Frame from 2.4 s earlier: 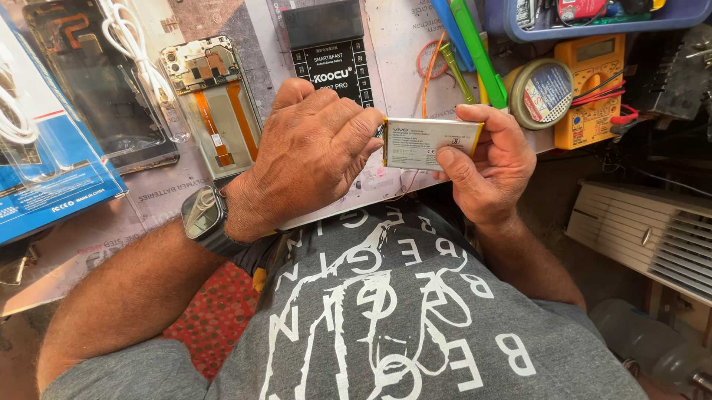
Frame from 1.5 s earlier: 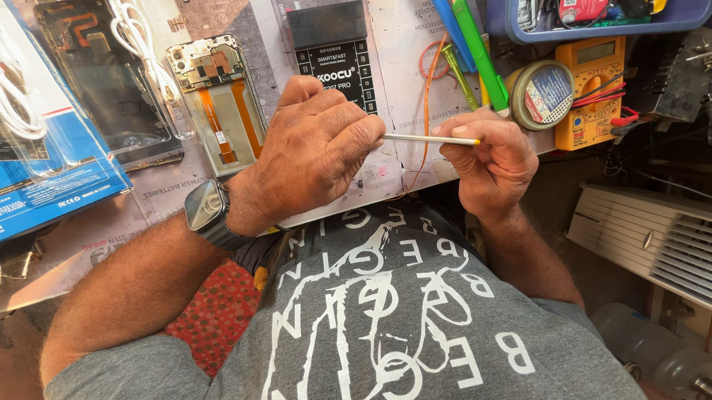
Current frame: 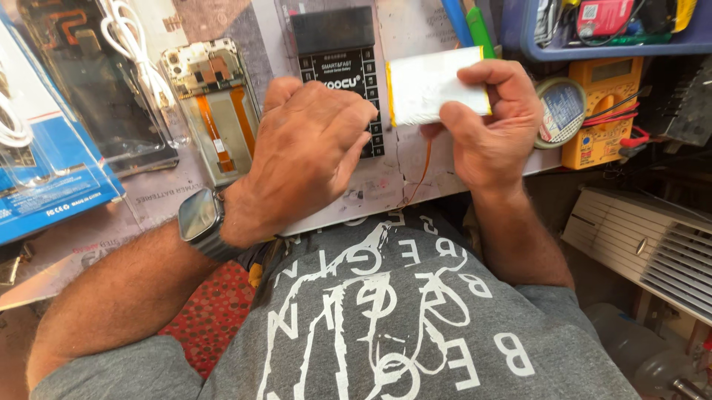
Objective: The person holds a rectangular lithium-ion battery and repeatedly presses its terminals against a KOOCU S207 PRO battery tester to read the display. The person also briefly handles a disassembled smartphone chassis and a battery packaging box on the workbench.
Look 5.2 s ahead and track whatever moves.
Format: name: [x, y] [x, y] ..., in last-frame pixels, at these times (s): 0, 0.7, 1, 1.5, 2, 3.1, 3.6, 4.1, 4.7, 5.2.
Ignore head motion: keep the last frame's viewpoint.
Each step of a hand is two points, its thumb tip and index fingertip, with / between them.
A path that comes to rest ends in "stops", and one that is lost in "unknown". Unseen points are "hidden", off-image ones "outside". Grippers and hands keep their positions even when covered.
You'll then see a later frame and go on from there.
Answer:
silver lithium-ion battery with yellow edges: [437, 87] [418, 115] [409, 119] [406, 119] [453, 100] [431, 85] [431, 84] [429, 79] [426, 67] [426, 70]
left hand: [365, 137]/[373, 113] [369, 138]/[377, 128] [367, 123]/[372, 115] [371, 125]/[370, 116] [370, 142]/[373, 125] [353, 128]/[365, 117] [357, 125]/[371, 113] [360, 132]/[371, 106] [363, 129]/[369, 102] [364, 132]/[371, 101]
right hand: [448, 99]/[463, 77] [469, 98]/[444, 112] [466, 88]/[437, 109] [461, 87]/[427, 106] [486, 121]/[484, 94] [456, 113]/[458, 85] [457, 111]/[457, 83] [452, 109]/[455, 82] [433, 90]/[448, 71] [435, 95]/[449, 74]

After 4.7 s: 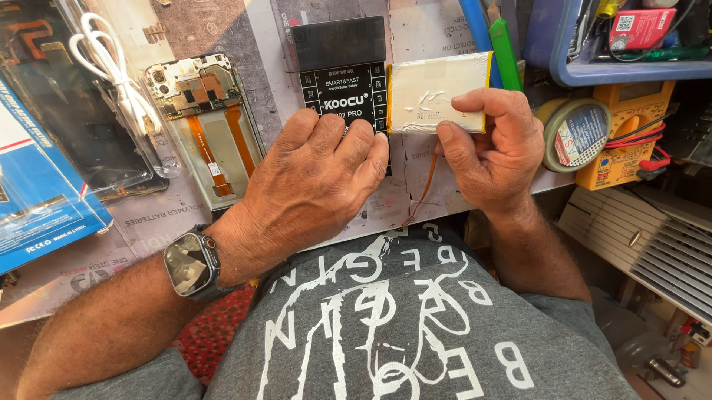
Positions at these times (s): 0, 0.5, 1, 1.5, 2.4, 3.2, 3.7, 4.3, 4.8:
silver lithium-ion battery with yellow edges: [438, 94] [438, 98] [439, 95] [439, 92] [457, 94] [446, 106] [444, 108] [443, 106] [441, 100]
right hand: [445, 121]/[463, 101] [446, 127]/[464, 105] [448, 128]/[464, 103] [450, 125]/[470, 98] [471, 126]/[494, 99] [459, 135]/[478, 113] [455, 137]/[475, 116] [452, 132]/[471, 113] [449, 130]/[469, 108]

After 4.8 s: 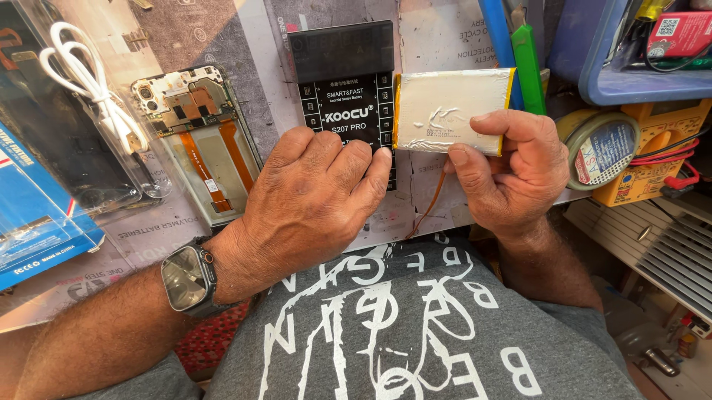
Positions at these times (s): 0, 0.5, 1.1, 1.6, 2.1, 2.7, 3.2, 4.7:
silver lithium-ion battery with yellow edges: [452, 111] [452, 113] [447, 109] [450, 118] [453, 126] stops
right hand: [459, 143]/[481, 122] [462, 147]/[484, 125] [456, 123]/[505, 49] [460, 137]/[511, 76] [459, 137]/[511, 94] [459, 139]/[513, 88] stops

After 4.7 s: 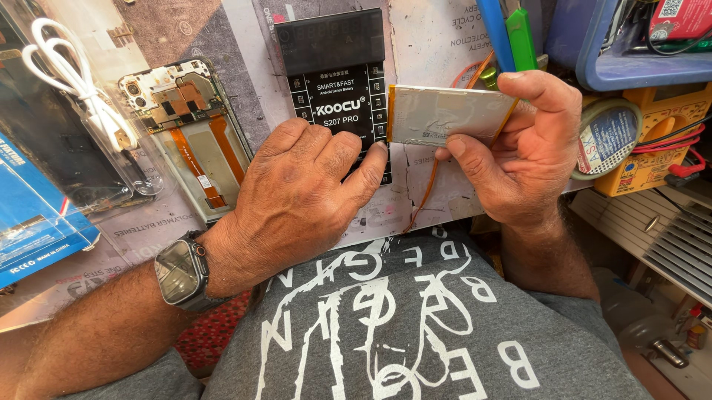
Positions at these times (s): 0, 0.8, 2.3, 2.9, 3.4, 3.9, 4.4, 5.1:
left hand: [361, 174]/[375, 148] [366, 172]/[374, 148] [359, 175]/[371, 152] [361, 170]/[376, 129] [358, 170]/[376, 130] [360, 172]/[375, 134] stops
right hand: [456, 135]/[513, 76] [455, 135]/[512, 76] [464, 128]/[524, 67] [453, 124]/[515, 60] stops

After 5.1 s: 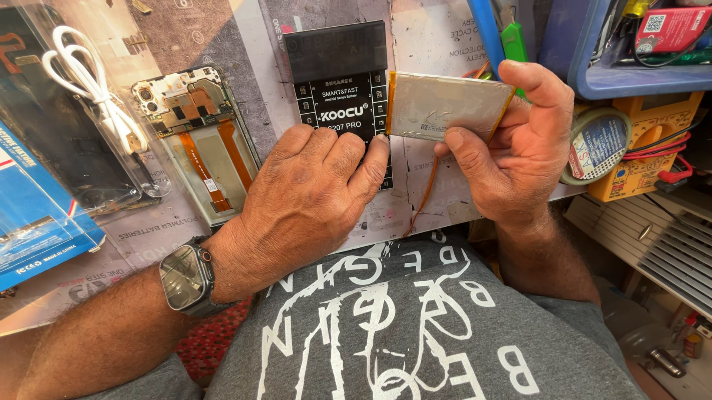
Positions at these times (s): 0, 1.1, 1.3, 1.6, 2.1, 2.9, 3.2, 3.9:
silver lithium-ion battery with yellow edges: [447, 108] [472, 116] [477, 119] [479, 125] [442, 147] [431, 141] [413, 146] [395, 141]
left hand: [364, 175]/[377, 138] [359, 169]/[372, 146] [329, 167]/[334, 145] [284, 201]/[280, 173] [281, 186]/[285, 171] [278, 160]/[271, 157] [279, 162]/[266, 161] [283, 216]/[265, 217]
right hand: [453, 130]/[513, 67] [482, 135]/[547, 70] [486, 142]/[552, 79] [487, 154]/[560, 89] [450, 167]/[515, 101] [444, 161]/[499, 90] [425, 165]/[479, 98] [408, 158]/[453, 96]

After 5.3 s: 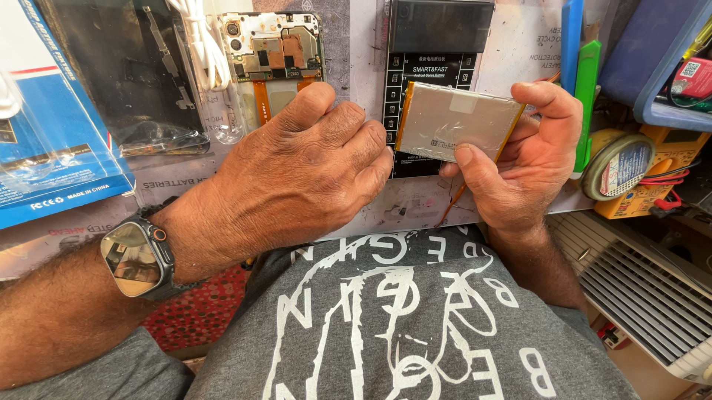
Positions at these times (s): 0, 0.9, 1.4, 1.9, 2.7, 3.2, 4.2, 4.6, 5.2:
silver lithium-ion battery with yellow edges: [457, 124] [457, 123] [468, 116] [462, 110] stops
left hand: [367, 170]/[359, 152] [372, 166]/[365, 149] [368, 162]/[357, 152] [364, 157]/[355, 146] [372, 163]/[372, 135] [365, 158]/[367, 134] [367, 159]/[378, 136] [364, 158]/[378, 136] [369, 162]/[369, 142]
right hand: [466, 139]/[524, 86] [467, 142]/[523, 91] [477, 135]/[541, 81] [471, 128]/[533, 68] [470, 129]/[528, 70] [473, 130]/[530, 73] [470, 127]/[528, 70] stops

